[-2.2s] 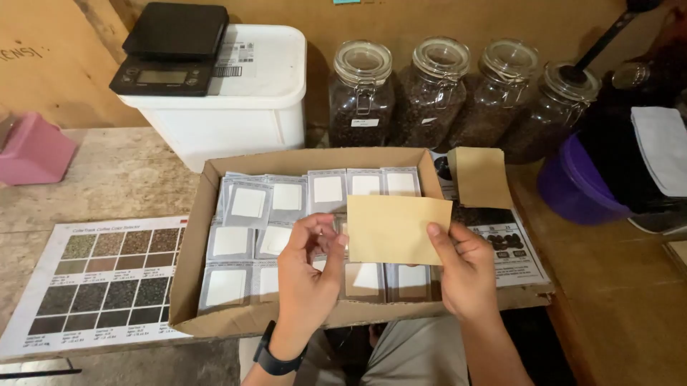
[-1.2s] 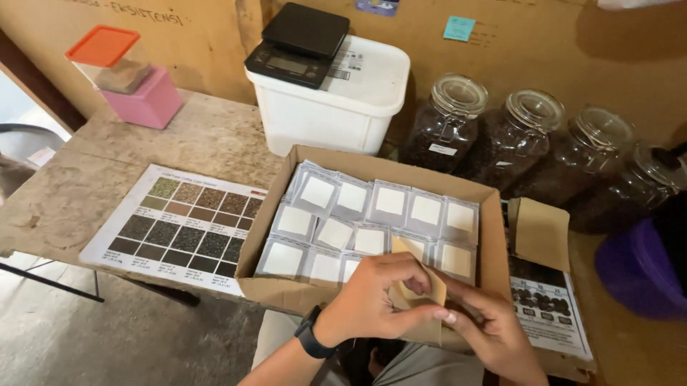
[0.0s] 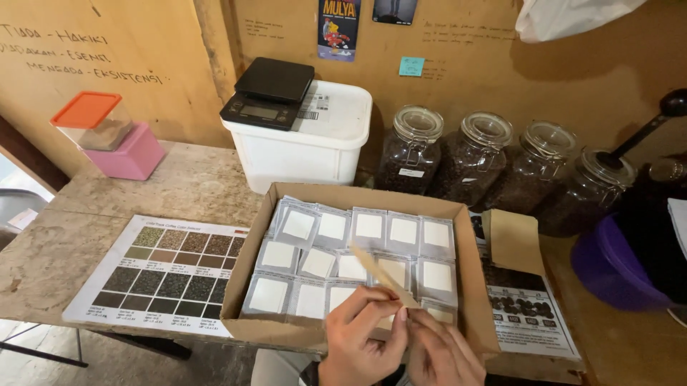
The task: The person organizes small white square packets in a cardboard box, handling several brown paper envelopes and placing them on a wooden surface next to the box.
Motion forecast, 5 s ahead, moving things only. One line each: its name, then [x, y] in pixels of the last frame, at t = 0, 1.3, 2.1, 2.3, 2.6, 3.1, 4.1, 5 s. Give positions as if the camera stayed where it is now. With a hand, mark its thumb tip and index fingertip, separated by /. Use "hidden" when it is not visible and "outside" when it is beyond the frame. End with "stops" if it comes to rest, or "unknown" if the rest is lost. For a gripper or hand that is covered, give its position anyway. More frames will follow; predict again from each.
brown paper envelope: [383, 279] [368, 311] [368, 295] [359, 295] [314, 256] [310, 254] [313, 254] [350, 265]
white square packet: [440, 314] [440, 314] [440, 314] [440, 314] [440, 314] [433, 320] [419, 313] [410, 319]
left hand: [402, 307]/[401, 311] [370, 292]/[337, 230] [390, 311]/[338, 235] [383, 307]/[339, 237] [313, 250]/[301, 222] [307, 244]/[301, 227] [310, 246]/[301, 225] [380, 285]/[325, 219]
right hand: [410, 318]/[406, 318] [399, 338]/[390, 329] [368, 349]/[374, 319] [363, 354]/[376, 325] [431, 303]/[423, 286] [437, 312]/[434, 308] [431, 315]/[426, 293] [401, 290]/[416, 280]

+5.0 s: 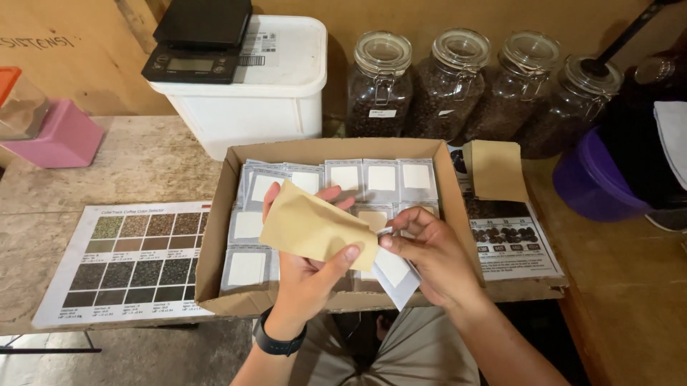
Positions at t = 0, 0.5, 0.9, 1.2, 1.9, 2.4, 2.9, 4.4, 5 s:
brown paper envelope: [318, 228] [324, 234] [324, 237] [325, 240] [330, 241] [329, 238] [349, 212] [307, 245] [307, 249]
white square packet: [394, 269] [393, 267] [393, 269] [393, 268] [394, 266] [390, 255] [416, 232] [324, 283] hidden
left hand: [353, 246]/[283, 182] [362, 260]/[287, 189] [364, 266]/[287, 192] [363, 267]/[285, 193] [367, 272]/[293, 192] [366, 267]/[294, 191] [357, 252]/[274, 186] [262, 216]/[287, 199] [274, 218]/[295, 201]
right hand: [382, 242]/[396, 229] [384, 243]/[388, 227] [383, 244]/[388, 232] [388, 245]/[389, 233] [387, 243]/[396, 229] [384, 248]/[384, 215] [401, 236]/[408, 216] [340, 281]/[331, 264] [331, 286]/[336, 275]

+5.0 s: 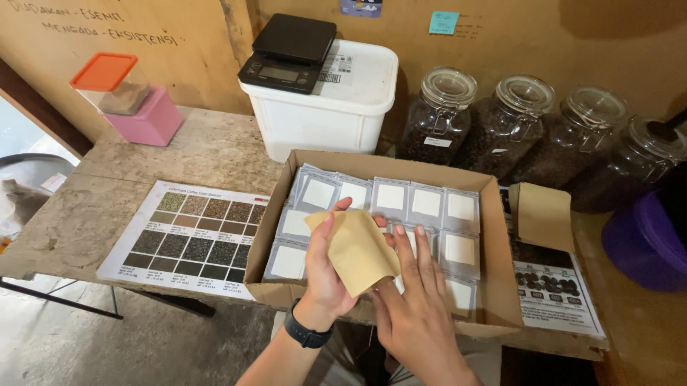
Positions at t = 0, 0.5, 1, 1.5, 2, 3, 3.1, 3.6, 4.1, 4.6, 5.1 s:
brown paper envelope: [355, 250] [355, 246] [379, 254] [429, 275] [421, 277] [427, 292] [430, 296] [445, 287] [431, 265] [423, 267] [413, 275]
left hand: [332, 215]/[351, 204] [342, 219]/[355, 192] [367, 228]/[384, 204] [392, 277]/[425, 260] [402, 274]/[422, 274] [415, 288]/[422, 288] [414, 290]/[421, 290] [426, 292]/[409, 298] [418, 287]/[421, 276] [414, 288]/[412, 271] [421, 292]/[415, 264]
right hand: [372, 289]/[377, 280] [377, 289]/[371, 262] [394, 291]/[392, 253] [460, 294]/[458, 303] [446, 292]/[480, 252] [432, 303]/[433, 289] [438, 302]/[436, 293] [460, 289]/[456, 283] [438, 288]/[431, 271] [426, 294]/[423, 272] [420, 300]/[420, 274]

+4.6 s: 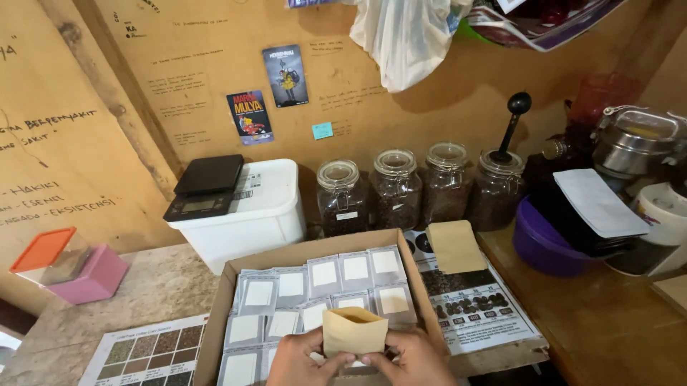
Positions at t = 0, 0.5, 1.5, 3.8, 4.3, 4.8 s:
brown paper envelope: [354, 332] [347, 344] [354, 352] outside outside outside
left hand: [352, 356]/[348, 340] [353, 358]/[344, 333] [348, 350]/[315, 379] unknown
right hand: [360, 358]/[356, 337] [361, 365]/[359, 340] [368, 361]/[377, 362] outside outside [471, 270]/[471, 249]

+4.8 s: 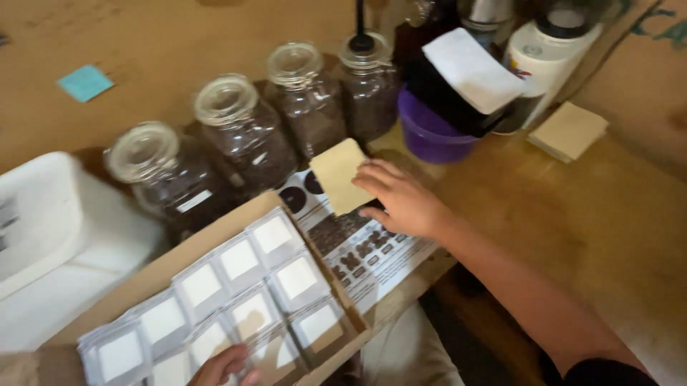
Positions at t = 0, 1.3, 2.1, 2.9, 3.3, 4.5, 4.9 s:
brown paper envelope: [343, 176] [266, 301] [231, 326] [199, 344] [207, 338] [212, 331] [198, 347]
left hand: [248, 364]/[243, 345] outside outside outside outside outside outside
right hand: [365, 208]/[358, 182] [273, 302]/[265, 299] [228, 369]/[225, 354] outside outside outside outside

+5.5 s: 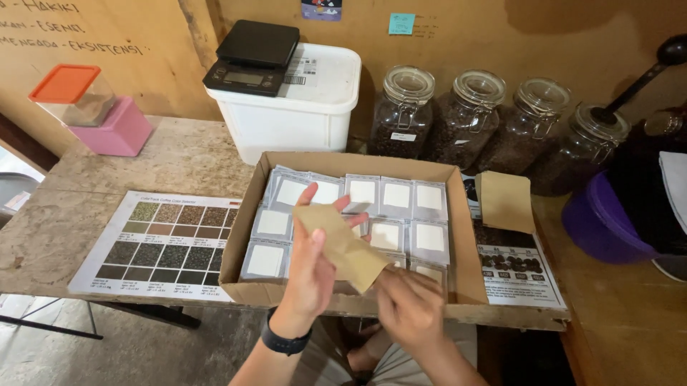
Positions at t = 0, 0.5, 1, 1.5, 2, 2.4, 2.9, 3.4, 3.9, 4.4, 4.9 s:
brown paper envelope: [340, 246] [332, 248] [336, 246] [337, 251] [341, 254] [345, 254] [347, 246] [325, 227] stops
white square packet: [429, 279] [429, 279] [429, 279] [429, 279] [429, 279] [429, 279] [429, 279] [429, 279] [423, 278] [424, 278] [434, 258]
left hand: [320, 231]/[319, 190] [334, 238]/[325, 203] [342, 241]/[320, 196] [323, 238]/[330, 202] [328, 241]/[335, 205] [336, 244]/[337, 209] [351, 242]/[337, 199] [297, 207]/[315, 194] [290, 204]/[315, 193] stops
right hand: [388, 275]/[378, 276] [353, 288]/[348, 282] [350, 292]/[350, 269] [353, 296]/[349, 282] [347, 293]/[345, 283] [347, 293]/[347, 279] [349, 296]/[355, 273] [427, 260]/[422, 246] [429, 285]/[424, 259] [429, 289]/[426, 270] [437, 267]/[434, 249]

